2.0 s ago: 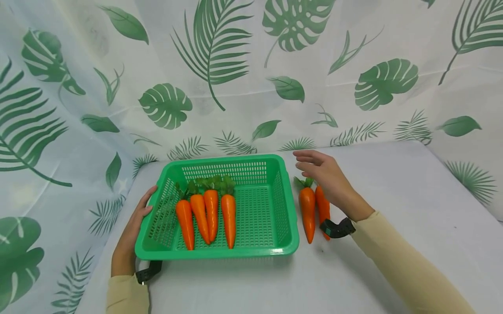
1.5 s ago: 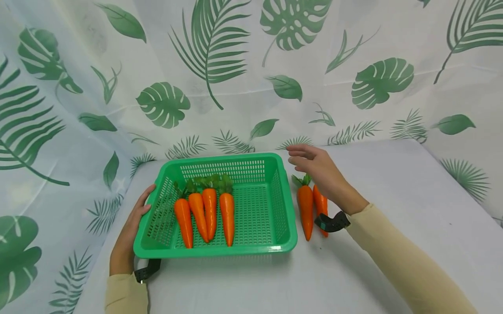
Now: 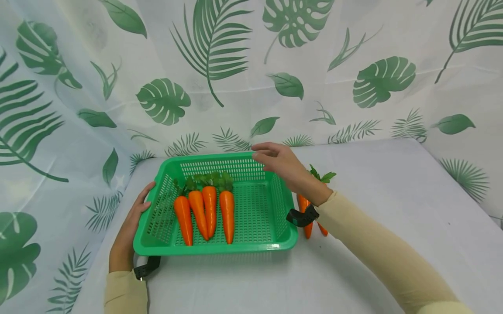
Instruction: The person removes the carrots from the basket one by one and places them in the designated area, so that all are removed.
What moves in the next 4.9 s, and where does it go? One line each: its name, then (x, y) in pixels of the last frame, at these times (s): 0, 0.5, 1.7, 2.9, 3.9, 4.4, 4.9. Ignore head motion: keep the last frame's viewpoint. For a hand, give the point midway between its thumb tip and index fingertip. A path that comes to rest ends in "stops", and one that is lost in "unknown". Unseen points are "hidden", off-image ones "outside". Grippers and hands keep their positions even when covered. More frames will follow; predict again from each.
right hand: (261, 153) (250, 160) (234, 180) (229, 193) (226, 194) stops

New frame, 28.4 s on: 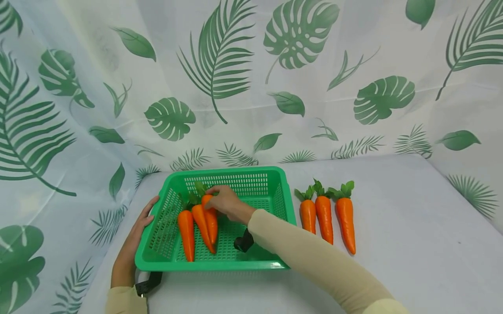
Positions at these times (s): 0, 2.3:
orange carrot with green leaves: (211, 216) (223, 202)
right hand: (212, 201) (225, 181)

